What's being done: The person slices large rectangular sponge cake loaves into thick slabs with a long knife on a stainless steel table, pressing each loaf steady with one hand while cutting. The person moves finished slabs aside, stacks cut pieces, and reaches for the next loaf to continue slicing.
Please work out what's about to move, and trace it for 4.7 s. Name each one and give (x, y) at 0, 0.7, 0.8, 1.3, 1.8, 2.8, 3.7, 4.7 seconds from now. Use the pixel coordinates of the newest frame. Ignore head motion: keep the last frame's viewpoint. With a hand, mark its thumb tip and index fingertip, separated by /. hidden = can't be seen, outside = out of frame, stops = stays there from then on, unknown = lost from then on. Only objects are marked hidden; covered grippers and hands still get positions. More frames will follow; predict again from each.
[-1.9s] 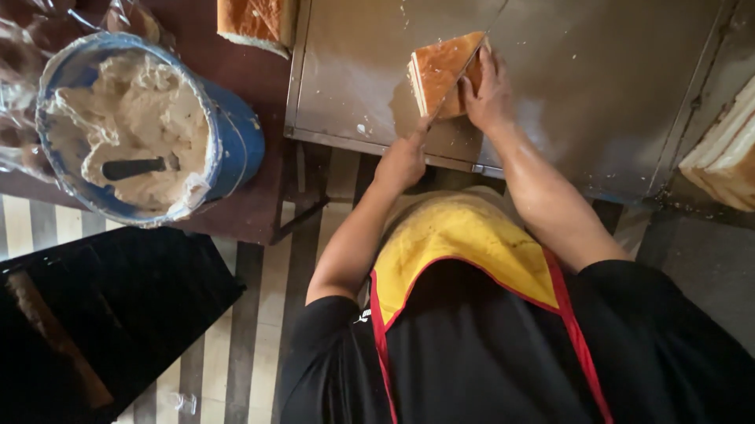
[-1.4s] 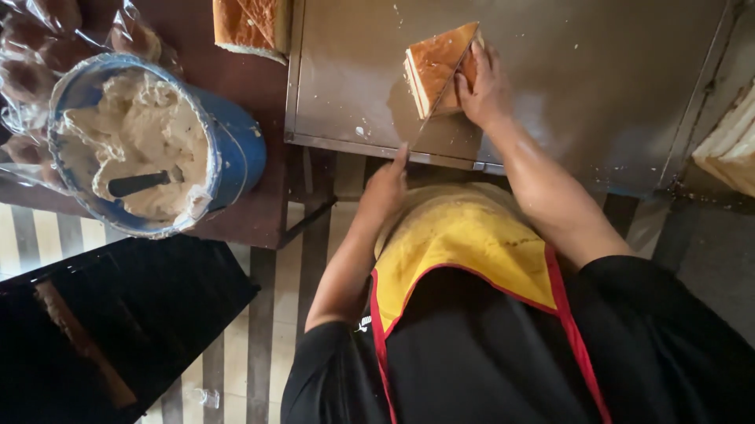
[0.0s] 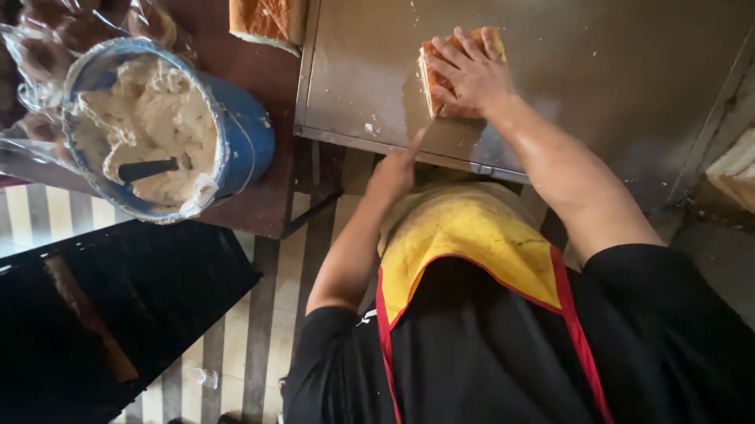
long knife with black handle: (427, 126) (425, 129) (414, 141) (440, 111) (437, 104) (441, 148) (422, 148) (470, 149)
square layered sponge cake block: (462, 73) (465, 70) (466, 71) (469, 69) (459, 64) (466, 73) (473, 68) (480, 71)
left hand: (408, 168)/(422, 131) (396, 170)/(412, 138) (384, 188)/(396, 159) (414, 148)/(429, 117) (422, 138)/(432, 108) (422, 179)/(427, 153) (396, 203)/(406, 170) (405, 204)/(403, 183)
right hand: (431, 90)/(425, 53) (439, 88)/(432, 48) (439, 86)/(433, 46) (440, 87)/(433, 49) (439, 77)/(428, 43) (449, 95)/(441, 64) (443, 85)/(436, 45) (520, 70)/(521, 56)

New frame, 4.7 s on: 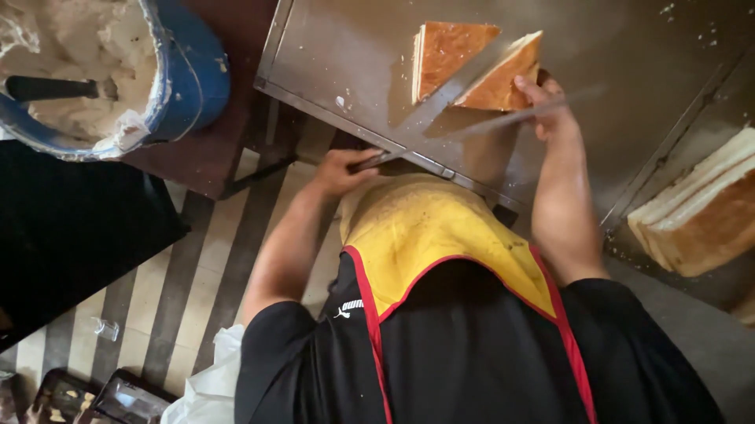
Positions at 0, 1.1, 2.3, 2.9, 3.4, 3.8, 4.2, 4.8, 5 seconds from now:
long knife with black handle: (454, 135) (517, 114) stops
square layered sponge cake block: (474, 67) (509, 92) hidden hidden (516, 58) (508, 23) (470, 45) (329, 66) (315, 54)
blue bucket of cream: (100, 65) (100, 65) (194, 144) (140, 137) stops
left hand: (371, 171)/(375, 149) (334, 130)/(335, 124) (239, 145)/(260, 135) (355, 155)/(363, 158) (421, 104)/(417, 91) (471, 17)/outside (448, 40)/(435, 26) (313, 62)/(307, 56) (313, 43)/(302, 42)
right hand: (518, 77)/(519, 66) (532, 101)/(540, 92) (378, 132)/(372, 109) (492, 105)/(494, 74) (570, 77)/(603, 55) (547, 41)/(548, 33) (485, 37)/(489, 22) (335, 65)/(345, 54) (316, 55)/(324, 56)

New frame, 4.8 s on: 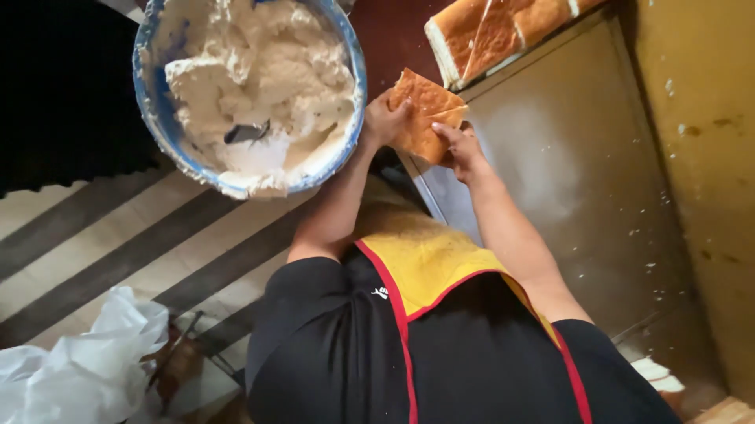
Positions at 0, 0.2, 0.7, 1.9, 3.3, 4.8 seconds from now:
long knife with black handle: (503, 233) (503, 233) (503, 233) (503, 233) (498, 165) (388, 157)
square layered sponge cake block: (425, 115) (415, 92) (426, 64) outside stops
rectangular golden sponge cake loaf: (658, 379) (658, 379) (658, 379) (658, 379) (658, 379) (571, 151)
left hand: (412, 100)/(405, 86) (410, 75)/(398, 62) (413, 82)/(395, 73) (455, 150)/(470, 129) (496, 131)/(503, 123) (437, 169)/(448, 149)
right hand: (436, 124)/(442, 115) (424, 101)/(422, 100) (431, 89)/(414, 82) (497, 171)/(501, 167) (624, 268)/(618, 268) (569, 157)/(578, 120)

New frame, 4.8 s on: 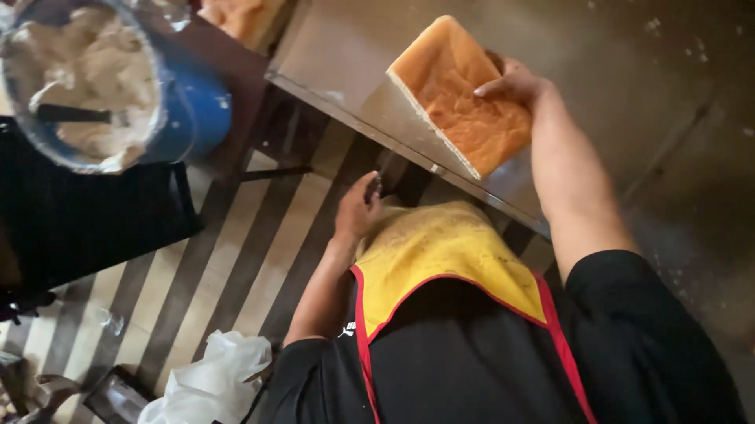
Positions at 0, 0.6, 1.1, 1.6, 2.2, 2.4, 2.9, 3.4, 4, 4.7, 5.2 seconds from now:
long knife with black handle: (375, 185) (427, 125) (432, 112) (432, 119) (434, 116) (425, 130) (433, 108) (439, 96) (421, 143) stops
rectangular golden sponge cake loaf: (460, 97) (441, 99) (427, 89) (441, 85) (442, 82) (441, 82) (438, 78) (435, 79) (445, 80) (450, 76) (452, 78)
left hand: (376, 192)/(372, 170) (394, 183)/(395, 155) (399, 181)/(398, 154) (399, 184)/(401, 160) (399, 184)/(402, 156) (392, 202)/(393, 176) (402, 168)/(406, 139) (414, 156)/(415, 124) (384, 211)/(388, 180) (391, 197)/(399, 167) (394, 193)/(399, 163)
right hand: (478, 93)/(467, 50) (490, 124)/(504, 115) (474, 97)/(517, 66) (444, 100)/(472, 54) (446, 98)/(470, 55) (445, 98)/(469, 55) (442, 97)/(466, 55) (443, 97)/(466, 54) (432, 103)/(423, 67) (437, 99)/(425, 62) (438, 97)/(426, 58)

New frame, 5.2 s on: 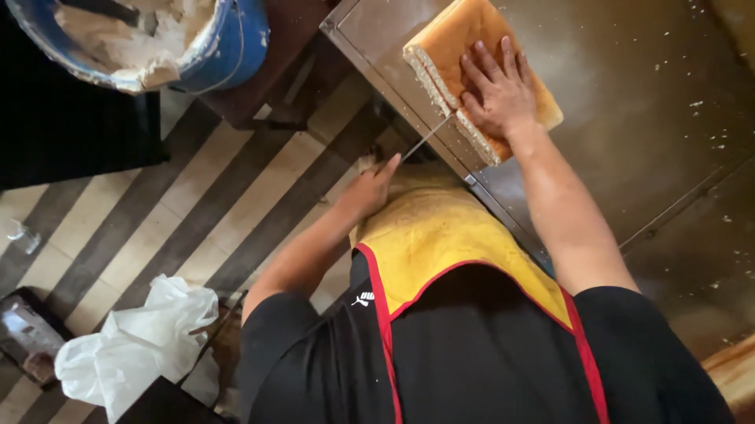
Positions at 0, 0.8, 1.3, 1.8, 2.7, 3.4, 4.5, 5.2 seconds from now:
long knife with black handle: (429, 133) (442, 118) (415, 140) (448, 130) (414, 81) (420, 77) stops
rectangular golden sponge cake loaf: (481, 80) (487, 77) (483, 74) (436, 44) (427, 51) (432, 52) (434, 51) (446, 39)
half slab of sponge cake: hidden hidden hidden (518, 122) (549, 95) stops
left hand: (389, 177)/(403, 149) (411, 152)/(429, 125) (357, 204)/(367, 184) (401, 171)/(416, 148) (369, 162)/(370, 133) (381, 147)/(385, 116) (396, 126)/(414, 90) (400, 128)/(418, 87)
right hand: (465, 94)/(464, 51) (467, 95)/(465, 53) (465, 97)/(466, 49) (503, 115)/(568, 72) (448, 59)/(473, 30) (447, 50)/(471, 8) (430, 47)/(434, 5) (417, 46)/(421, 2)

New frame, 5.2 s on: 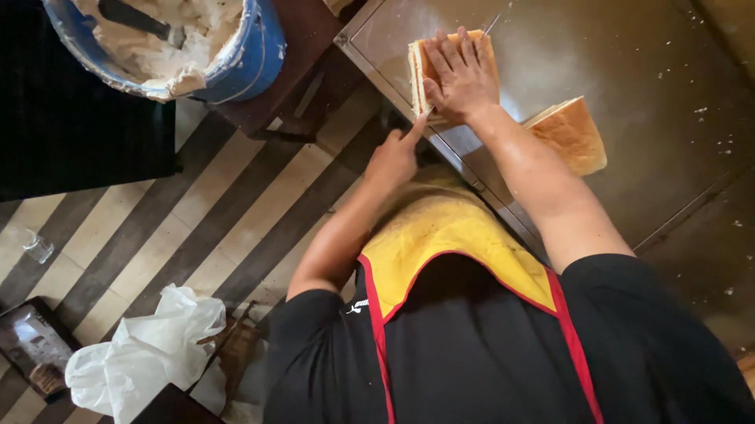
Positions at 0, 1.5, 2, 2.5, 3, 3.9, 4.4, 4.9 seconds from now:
long knife with black handle: (431, 111) (424, 116) (423, 117) (418, 132) (412, 135) (402, 136) (404, 137) (380, 129)
rectangular golden sponge cake loaf: (453, 75) (460, 71) (460, 70) (459, 76) (460, 73) (456, 54) (477, 59) (469, 50)
left hand: (405, 157)/(424, 119) (400, 155)/(418, 125) (395, 160)/(416, 127) (386, 177)/(405, 149) (378, 189)/(393, 163) (354, 203)/(364, 179) (342, 207)/(356, 182) (336, 196)/(345, 169)
right hand: (426, 82)/(431, 40) (430, 79)/(437, 32) (430, 80)/(437, 34) (429, 83)/(436, 37) (431, 82)/(439, 37) (466, 54)/(504, 17) (499, 64)/(495, 64) (509, 53)/(515, 44)

